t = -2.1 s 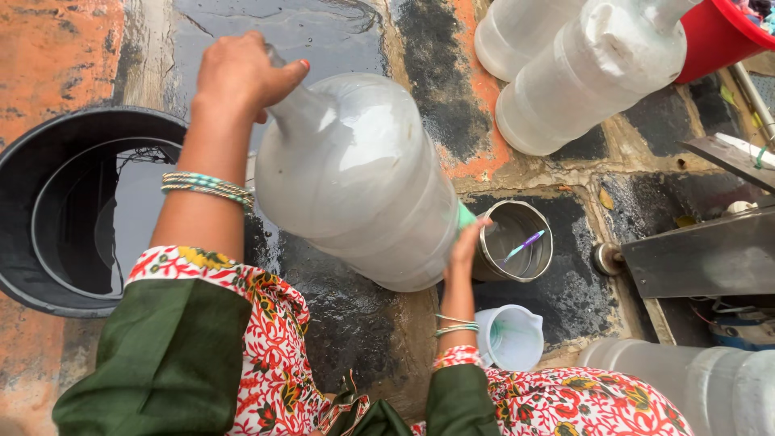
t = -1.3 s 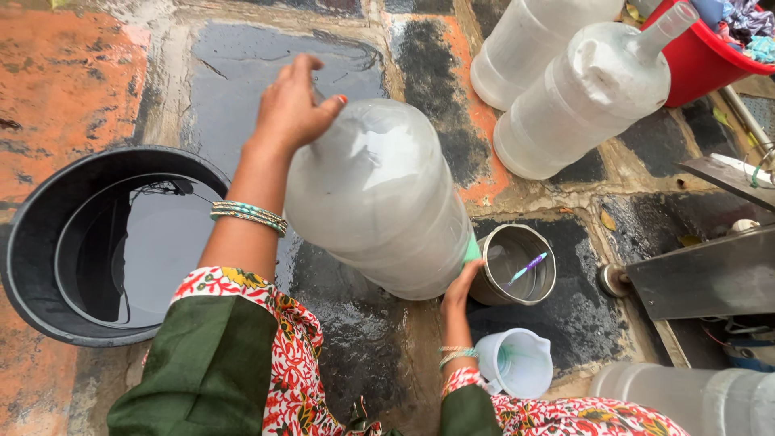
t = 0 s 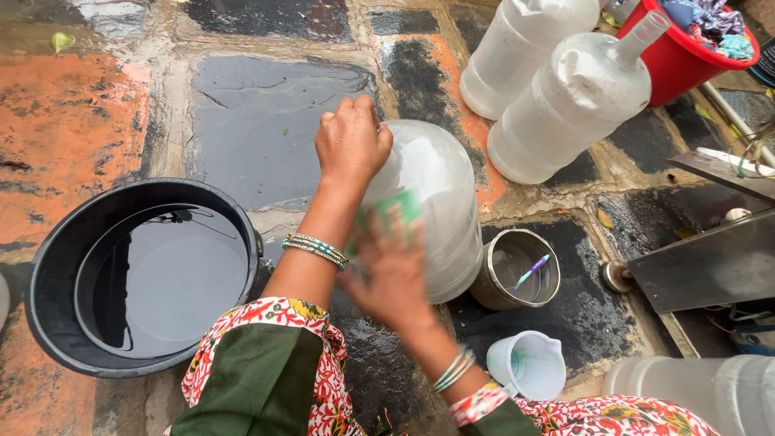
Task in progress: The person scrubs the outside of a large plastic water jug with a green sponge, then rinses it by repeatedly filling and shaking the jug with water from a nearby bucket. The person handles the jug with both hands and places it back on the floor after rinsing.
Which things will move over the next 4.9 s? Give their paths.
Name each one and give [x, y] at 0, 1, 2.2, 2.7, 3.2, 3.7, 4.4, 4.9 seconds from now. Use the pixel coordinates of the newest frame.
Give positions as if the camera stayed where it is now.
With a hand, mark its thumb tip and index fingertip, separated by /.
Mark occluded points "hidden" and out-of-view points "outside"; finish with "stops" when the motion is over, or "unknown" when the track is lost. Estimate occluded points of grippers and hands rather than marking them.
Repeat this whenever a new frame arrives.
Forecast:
large translucent plastic water jug: [414, 208] [435, 196] [396, 215] [404, 210] [403, 211] [402, 211] [421, 207] [428, 232]
green scrub sponge: [390, 216] [415, 240] [488, 258] [452, 227] [473, 230] [439, 198] [379, 217] [476, 155]
left hand: [383, 127]/[369, 121] [427, 146]/[419, 139] [360, 126]/[350, 124] [343, 123]/[331, 124] [347, 124]/[333, 120] [373, 136]/[352, 121] [385, 130]/[351, 114] [470, 230]/[468, 177]
right hand: [343, 276]/[354, 225] [370, 270]/[397, 226] [510, 256]/[494, 250] [435, 267]/[452, 220] [467, 262]/[476, 228] [425, 221]/[440, 191] [355, 252]/[362, 214] [474, 187]/[471, 155]

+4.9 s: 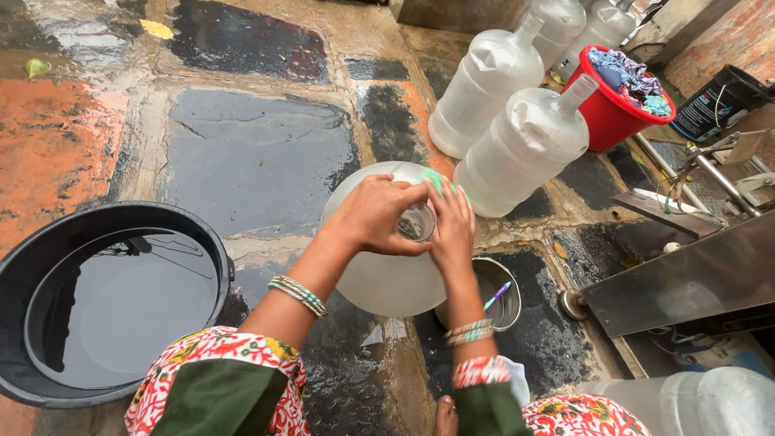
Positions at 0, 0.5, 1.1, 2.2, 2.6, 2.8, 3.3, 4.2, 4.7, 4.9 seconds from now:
large translucent plastic water jug: [390, 248] [399, 222] [400, 217] [367, 211] [469, 59] [449, 95] [410, 175] [469, 194] [421, 244] [455, 194]
green scrub sponge: [432, 180] [337, 210] [437, 260] [406, 338] stops
left hand: [425, 244]/[423, 198] [447, 212]/[423, 177] [443, 211]/[428, 174] [333, 131]/[302, 123] [262, 87]/[219, 39] [323, 128]/[278, 29] [324, 124]/[303, 114] [383, 151]/[363, 133] [362, 168]/[331, 176] [369, 148]/[357, 135]
right hand: [432, 210]/[429, 182] [331, 232]/[338, 198] [422, 273]/[445, 248] [370, 117]/[401, 87] [700, 151]/[682, 131] [563, 200]/[551, 188] [549, 233]/[527, 250] [632, 239]/[613, 238] [554, 275]/[538, 289] [613, 239]/[597, 247]

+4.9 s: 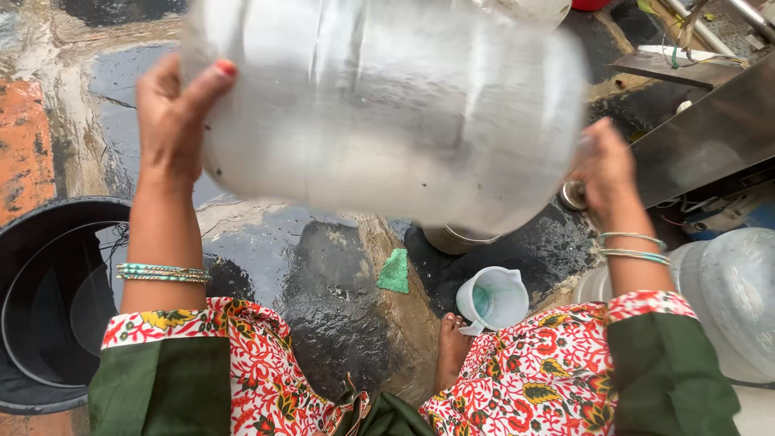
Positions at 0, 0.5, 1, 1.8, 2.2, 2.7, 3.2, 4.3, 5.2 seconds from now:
large translucent plastic water jug: [387, 107] [385, 177] [398, 125] [385, 116] [382, 137] [373, 144] [382, 130] [381, 158] [381, 147]
left hand: [225, 75]/[227, 59] [281, 112]/[244, 132] [258, 71]/[249, 70] [253, 31]/[229, 32] [257, 73]/[221, 101] [242, 91]/[221, 107] [237, 78]/[227, 78] [256, 87]/[233, 126] [249, 97]/[233, 111]
right hand: [600, 114]/[582, 128] [554, 156]/[538, 173] [601, 115]/[581, 128] [573, 120]/[555, 130] [572, 121]/[558, 132] [578, 119]/[544, 145] [591, 115]/[552, 141] [555, 146]/[535, 180] [560, 135]/[541, 154]

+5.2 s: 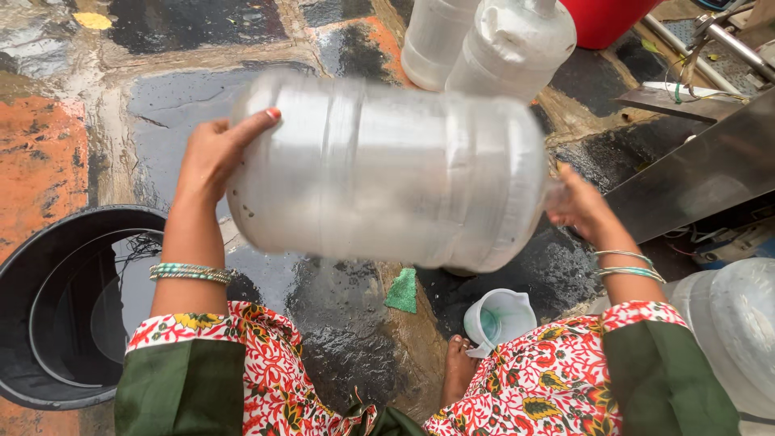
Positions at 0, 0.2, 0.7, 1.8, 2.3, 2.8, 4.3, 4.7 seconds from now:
large translucent plastic water jug: [387, 170] [399, 111] [382, 164] [383, 151] [405, 108] [392, 164] [391, 121] [376, 187]
left hand: [264, 119]/[250, 132] [204, 75]/[235, 85] [257, 113]/[234, 120] [245, 91]/[236, 107] [174, 56]/[219, 63] [262, 106]/[255, 118] [207, 69]/[224, 73] [270, 121]/[235, 138]
right hand: [563, 164]/[545, 183] [612, 140]/[585, 148] [567, 157]/[544, 172] [549, 175]/[536, 190] [608, 142]/[571, 153] [584, 150]/[555, 178] [584, 145]/[555, 155] [549, 164]/[527, 196]

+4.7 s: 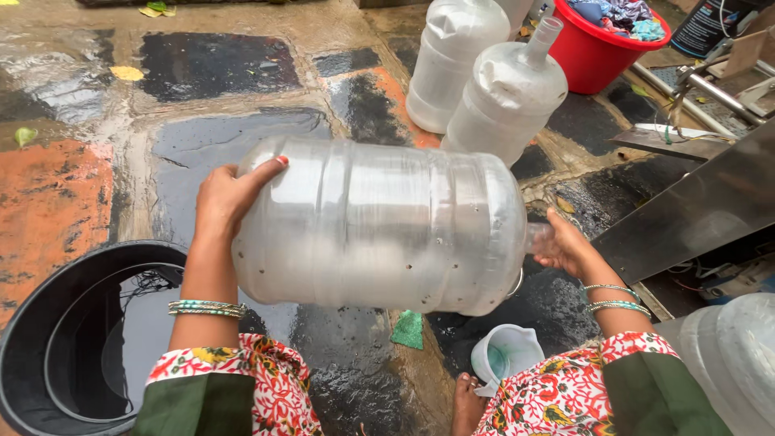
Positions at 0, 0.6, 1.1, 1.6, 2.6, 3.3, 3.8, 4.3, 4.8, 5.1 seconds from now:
large translucent plastic water jug: [381, 225] [373, 197] [383, 154] [376, 189] [379, 183] [375, 212] [383, 186] [387, 220] [394, 202] [392, 209]
left hand: [284, 166]/[250, 180] [268, 140]/[215, 145] [203, 115]/[232, 108] [258, 144]/[234, 143] [229, 123]/[252, 146] [285, 157]/[258, 165] [264, 138]/[251, 143] [303, 162]/[257, 170] [303, 157]/[271, 161] [305, 162]/[270, 173]
right hand: [548, 203]/[528, 234] [546, 198]/[531, 212] [593, 176]/[564, 186] [568, 182]/[544, 203] [574, 182]/[535, 204] [541, 202]/[524, 230] [572, 183]/[551, 202] [559, 200]/[544, 220] [566, 197]/[555, 207] [561, 200]/[548, 218]

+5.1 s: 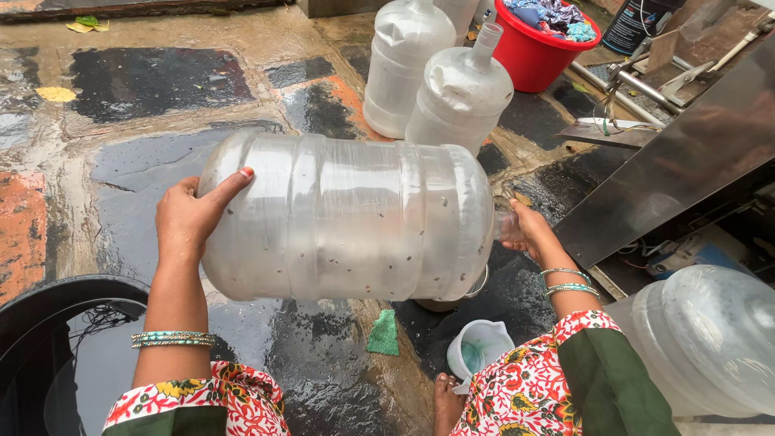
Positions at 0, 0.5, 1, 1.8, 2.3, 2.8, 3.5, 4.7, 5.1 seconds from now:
right hand: [511, 196]/[501, 213] [510, 200]/[500, 217] [511, 202]/[500, 217] [508, 205]/[498, 221] [508, 207]/[499, 221] [506, 207]/[497, 222] [503, 209]/[495, 226] stops

